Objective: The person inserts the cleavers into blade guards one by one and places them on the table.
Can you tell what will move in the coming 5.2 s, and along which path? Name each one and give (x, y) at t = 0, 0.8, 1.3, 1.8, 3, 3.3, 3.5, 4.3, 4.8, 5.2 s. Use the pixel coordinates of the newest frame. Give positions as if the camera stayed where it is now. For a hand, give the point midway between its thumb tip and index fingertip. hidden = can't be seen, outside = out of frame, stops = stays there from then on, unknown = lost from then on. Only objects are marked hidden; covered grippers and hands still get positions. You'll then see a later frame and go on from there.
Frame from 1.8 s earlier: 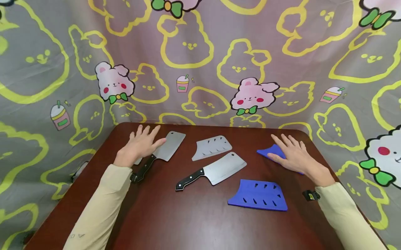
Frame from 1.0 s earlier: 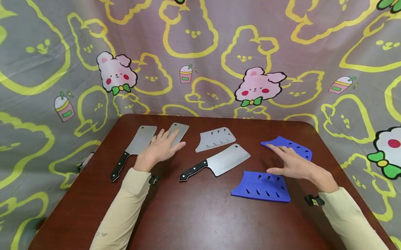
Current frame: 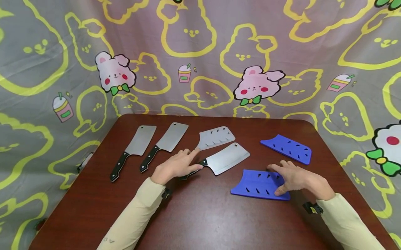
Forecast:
steel cleaver with black handle: (219, 162) (218, 162) (217, 161) (215, 159) (215, 140) (212, 137) (209, 136) (205, 130) (206, 131) (206, 138)
blue plastic blade guard: (261, 185) (262, 184) (263, 181) (264, 174) (270, 147) (273, 143) (276, 141) (275, 135) (275, 136) (277, 140)
left hand: (201, 158) (199, 169) (195, 169) (192, 160) (194, 143) (189, 141) (184, 140) (178, 137) (181, 140) (181, 146)
right hand: (271, 182) (273, 183) (278, 176) (279, 168) (284, 129) (287, 125) (291, 123) (295, 117) (295, 118) (296, 120)

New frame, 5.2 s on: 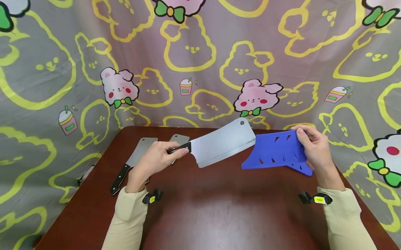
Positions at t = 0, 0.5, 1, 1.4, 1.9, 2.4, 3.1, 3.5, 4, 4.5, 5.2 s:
steel cleaver with black handle: (207, 147) (211, 159) (212, 169) (215, 166) (214, 166) (213, 166) (225, 166) (224, 166) (226, 180) (234, 188) (239, 190)
blue plastic blade guard: (277, 149) (280, 150) (275, 161) (269, 156) (268, 157) (267, 157) (246, 164) (243, 165) (245, 177) (253, 187) (258, 190)
left hand: (183, 156) (187, 166) (186, 172) (189, 168) (189, 167) (189, 167) (201, 168) (202, 168) (205, 183) (215, 190) (221, 183)
right hand: (295, 129) (297, 130) (288, 135) (286, 134) (285, 134) (284, 134) (261, 142) (257, 144) (254, 161) (262, 172) (264, 171)

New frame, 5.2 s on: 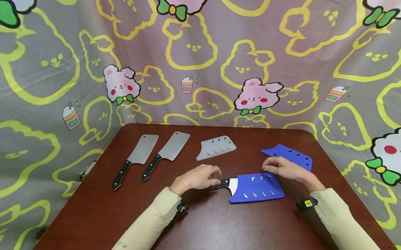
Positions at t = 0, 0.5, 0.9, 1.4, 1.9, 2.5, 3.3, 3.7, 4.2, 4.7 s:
steel cleaver with black handle: (170, 150) (170, 150) (170, 150) (170, 150) (170, 150) (171, 150) (172, 154) (172, 153) (178, 148) (184, 141)
left hand: (220, 180) (209, 172) (191, 165) (174, 156) (166, 156) (162, 156) (155, 164) (158, 159) (167, 154) (174, 146)
right hand: (264, 169) (249, 161) (239, 153) (232, 147) (223, 146) (222, 146) (222, 153) (225, 152) (229, 150) (233, 144)

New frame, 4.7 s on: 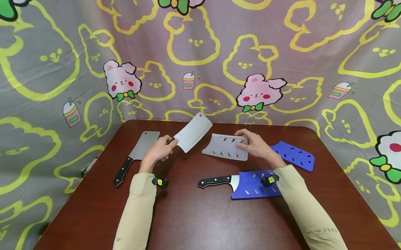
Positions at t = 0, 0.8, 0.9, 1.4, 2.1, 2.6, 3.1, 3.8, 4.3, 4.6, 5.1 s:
steel cleaver with black handle: (186, 138) (196, 133) (197, 134) (195, 136) (197, 137) (198, 137) (201, 138) (205, 152) (205, 157) (204, 156) (210, 162)
translucent white blade guard: (227, 147) (254, 134) (256, 134) (266, 132) (265, 134) (265, 133) (268, 134) (274, 135) (266, 140) (266, 140) (262, 147)
left hand: (175, 143) (182, 140) (183, 141) (180, 143) (181, 144) (182, 144) (184, 146) (189, 152) (187, 158) (186, 158) (194, 160)
right hand: (236, 141) (273, 119) (276, 118) (290, 116) (289, 116) (290, 116) (293, 115) (299, 113) (290, 116) (289, 116) (283, 119)

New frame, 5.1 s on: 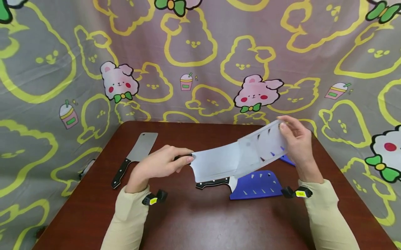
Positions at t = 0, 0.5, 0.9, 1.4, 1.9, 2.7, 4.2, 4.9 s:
steel cleaver with black handle: (207, 163) (213, 161) (219, 158) (218, 158) (216, 156) (214, 158) (214, 163) (214, 163)
translucent white blade guard: (259, 148) (244, 151) (236, 154) (235, 153) (234, 152) (229, 157) (229, 161) (229, 161)
left hand: (191, 162) (199, 161) (206, 160) (206, 163) (196, 159) (192, 159) (177, 157) (140, 155)
right hand: (280, 120) (266, 126) (256, 130) (252, 131) (249, 135) (242, 144) (264, 149) (285, 151)

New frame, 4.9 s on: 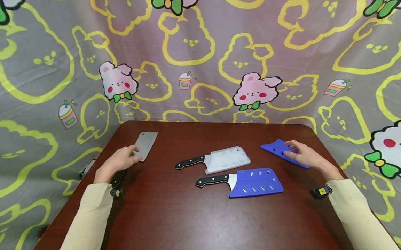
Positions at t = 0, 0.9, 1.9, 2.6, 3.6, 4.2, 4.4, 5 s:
steel cleaver with black handle: (142, 149) (140, 151) (139, 145) (163, 137) (179, 128) (190, 130) (191, 129) (194, 131)
blue plastic blade guard: (284, 152) (287, 153) (287, 150) (281, 144) (275, 130) (264, 130) (262, 131) (259, 131)
left hand: (140, 155) (127, 164) (123, 157) (149, 142) (165, 134) (174, 137) stops
right hand: (284, 148) (294, 153) (299, 152) (291, 139) (292, 118) (290, 115) (289, 115) (287, 116)

